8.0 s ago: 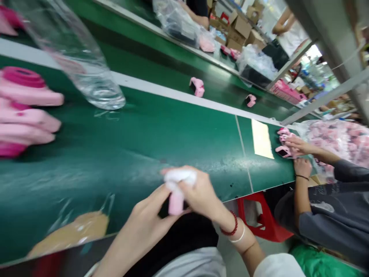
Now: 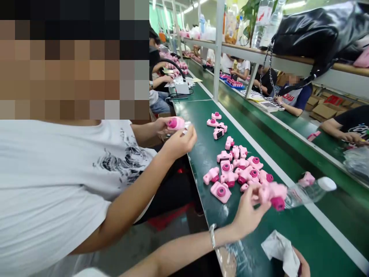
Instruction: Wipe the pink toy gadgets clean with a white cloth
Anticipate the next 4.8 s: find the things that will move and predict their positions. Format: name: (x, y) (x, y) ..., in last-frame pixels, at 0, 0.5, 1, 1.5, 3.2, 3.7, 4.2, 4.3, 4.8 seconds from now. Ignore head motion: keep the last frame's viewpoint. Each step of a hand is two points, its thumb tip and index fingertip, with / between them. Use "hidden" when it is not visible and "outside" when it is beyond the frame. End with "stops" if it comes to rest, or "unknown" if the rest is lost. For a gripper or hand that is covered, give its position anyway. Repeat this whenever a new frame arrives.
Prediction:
pink toy camera: (272, 194) (269, 249) stops
clear plastic bottle: (306, 193) (306, 193) (329, 262) (323, 258) (328, 263) (313, 235) stops
pink toy camera: hidden hidden hidden hidden (281, 192) (276, 203) (271, 214) (274, 218) (274, 218)
pink toy camera: hidden hidden hidden hidden (258, 163) (258, 163) (258, 163) (258, 163) (260, 173)
left hand: (273, 203)/(266, 192) (314, 246)/(295, 197) (319, 252)/(338, 249) (320, 245)/(352, 264) (314, 268)/(323, 237) (287, 199)/(284, 183) (285, 208)/(275, 197) (282, 187)/(277, 178) (280, 219)/(278, 206)

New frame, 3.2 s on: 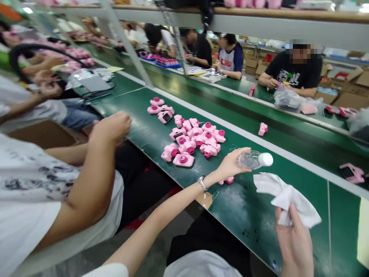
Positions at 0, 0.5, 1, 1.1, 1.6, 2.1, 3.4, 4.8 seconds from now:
white cloth: (287, 198) (273, 198) (262, 198) (258, 196) (269, 204) hidden (255, 227) (257, 227)
pink toy camera: (227, 179) (227, 179) (227, 179) (227, 179) (227, 179) (233, 202) (230, 202) (235, 230)
clear plastic bottle: (253, 160) (242, 149) stops
pink toy camera: (219, 135) (221, 146) (223, 156) stops
pink toy camera: (209, 128) (209, 128) (209, 128) (206, 126) (209, 133) (212, 141) stops
left hand: (250, 169)/(251, 149) (226, 139)/(223, 129) (230, 147)/(225, 144) (224, 133)/(221, 129) (223, 153)/(223, 147) (231, 221)/(239, 196) (213, 189)/(230, 201) (238, 249)/(237, 195)

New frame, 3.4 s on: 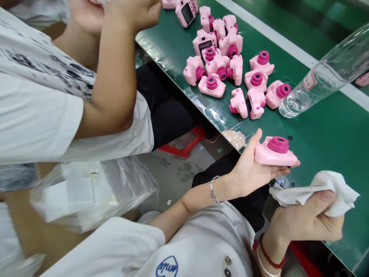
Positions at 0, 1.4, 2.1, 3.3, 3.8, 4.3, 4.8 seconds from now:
white cloth: (323, 191) (328, 192) (323, 187) (322, 195) (306, 173) (286, 166) (272, 173)
pink toy camera: (275, 152) (286, 184) (283, 170) (284, 160) (288, 162) (272, 163) (284, 162)
left hand: (258, 130)/(288, 149) (287, 204)/(297, 145) (284, 202)/(299, 138) (277, 137)/(284, 145) (296, 188)/(292, 151) (274, 181)/(278, 161) (279, 181)/(281, 162)
right hand: (314, 189)/(306, 183) (337, 167)/(319, 185) (314, 186)/(302, 190) (323, 191)/(327, 184) (310, 166)/(306, 164) (279, 156)/(278, 155) (275, 175)/(272, 174)

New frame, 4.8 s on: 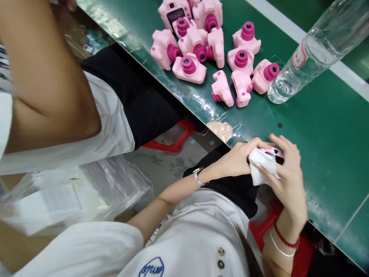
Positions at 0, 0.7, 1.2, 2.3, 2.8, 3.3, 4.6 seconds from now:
white cloth: (262, 165) (303, 161) (297, 182) (303, 160) hidden hidden (276, 160)
pink toy camera: (272, 155) (272, 166) (275, 161) (294, 147) (343, 117) outside outside
pink toy camera: (222, 88) (222, 88) (222, 88) (222, 88) (224, 88) (238, 114) (255, 161)
left hand: (269, 171)/(271, 151) (272, 186)/(270, 156) (273, 185)/(273, 147) (270, 149)/(269, 116) (240, 107)/(222, 67) (207, 87)/(253, 96) (259, 149)/(278, 139)
right hand: (265, 166)/(262, 166) (309, 145)/(296, 147) (302, 152)/(273, 156) (324, 134)/(308, 135) unknown

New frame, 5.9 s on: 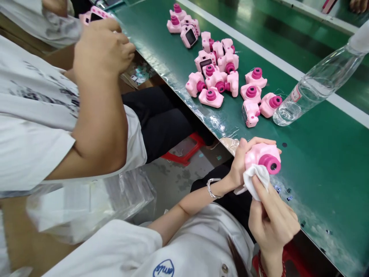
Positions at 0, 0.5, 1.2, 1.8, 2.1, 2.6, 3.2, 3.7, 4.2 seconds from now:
white cloth: (255, 179) (275, 193) (302, 176) (279, 199) (278, 181) (299, 191) (275, 174) (298, 176) (281, 164)
pink toy camera: (262, 159) (269, 154) (263, 174) (263, 164) (264, 162) (264, 165) (271, 155) (269, 161) (266, 160)
left hand: (243, 132)/(276, 144) (253, 136)/(284, 151) (260, 192)/(283, 142) (264, 180)/(286, 140) (274, 184)/(284, 136) (267, 145)/(279, 149) (280, 152)/(275, 145) (273, 176)/(273, 148) (270, 175)/(272, 148)
right hand: (259, 192)/(255, 177) (263, 189)/(266, 194) (300, 178)/(312, 178) (294, 199)/(295, 192) (275, 182)/(289, 175) (311, 189)/(305, 191) (268, 183)/(264, 177) (316, 177)/(316, 172) (284, 168)/(281, 156)

